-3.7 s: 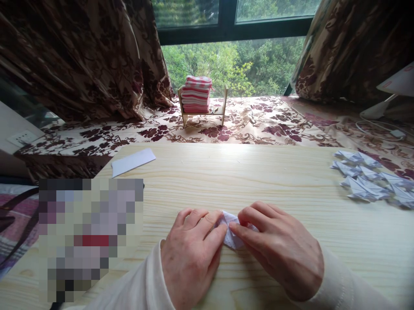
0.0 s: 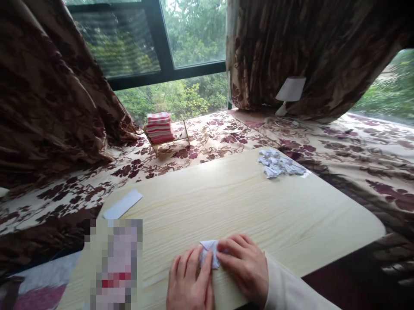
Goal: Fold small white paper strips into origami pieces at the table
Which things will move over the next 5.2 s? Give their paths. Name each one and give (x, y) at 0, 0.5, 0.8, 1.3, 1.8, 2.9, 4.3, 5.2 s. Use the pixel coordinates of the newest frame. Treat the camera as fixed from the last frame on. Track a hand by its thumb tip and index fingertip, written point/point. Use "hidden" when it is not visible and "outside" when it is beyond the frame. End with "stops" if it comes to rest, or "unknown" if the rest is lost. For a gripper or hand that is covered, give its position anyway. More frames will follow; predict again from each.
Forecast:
white folded origami paper: (210, 254) (205, 253) (203, 254) (203, 258) (215, 258) (208, 255) (209, 225) (209, 221)
left hand: (205, 274)/(211, 253) (209, 276)/(211, 255) (210, 276)/(212, 255) (208, 270)/(211, 257) (210, 274)/(212, 256) (194, 246)/(197, 235) (204, 213)/(207, 222) (205, 211)/(211, 218)
right hand: (225, 264)/(213, 258) (211, 260)/(203, 249) (209, 259)/(204, 248) (210, 253)/(200, 245) (237, 256)/(221, 249) (214, 236)/(214, 230) (214, 215)/(207, 215) (212, 207)/(214, 216)

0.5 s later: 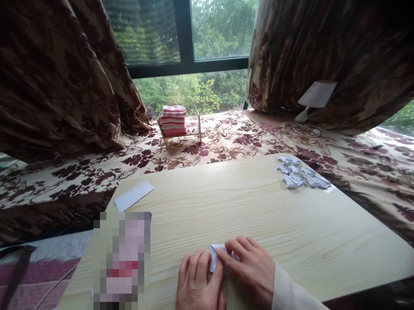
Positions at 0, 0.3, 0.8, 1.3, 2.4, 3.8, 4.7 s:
white folded origami paper: (217, 257) (215, 257) (216, 261) (228, 263) (221, 259) (226, 229) (226, 225)
left hand: (220, 281)/(223, 259) (223, 282)/(224, 260) (220, 275)/(224, 262) (223, 280)/(225, 262) (208, 249)/(211, 237) (222, 217)/(224, 226) (224, 215)/(228, 222)
right hand: (224, 265)/(216, 252) (224, 265)/(217, 251) (225, 259)/(213, 248) (250, 265)/(233, 254) (227, 240)/(226, 234) (231, 219)/(224, 219) (230, 211)/(230, 220)

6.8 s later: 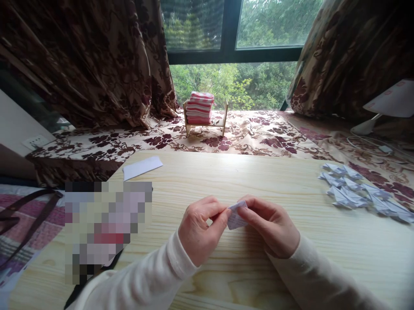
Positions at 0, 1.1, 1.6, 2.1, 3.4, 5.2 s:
white folded origami paper: (237, 215) (235, 224) (229, 207) (238, 214) (234, 216) hidden
left hand: (230, 211)/(237, 223) (233, 213)/(232, 220) (223, 199)/(220, 203) (233, 209)/(229, 217) (237, 218)/(235, 224) unknown
right hand: (239, 208)/(235, 212) (234, 212)/(236, 221) (240, 202)/(234, 217) (247, 205)/(250, 225) (243, 210)/(244, 229) unknown

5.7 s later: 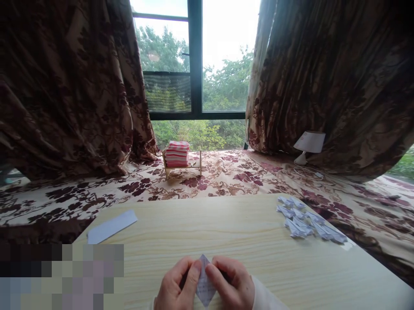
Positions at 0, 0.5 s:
right hand: (207, 266)/(219, 289) (206, 275)/(217, 294)

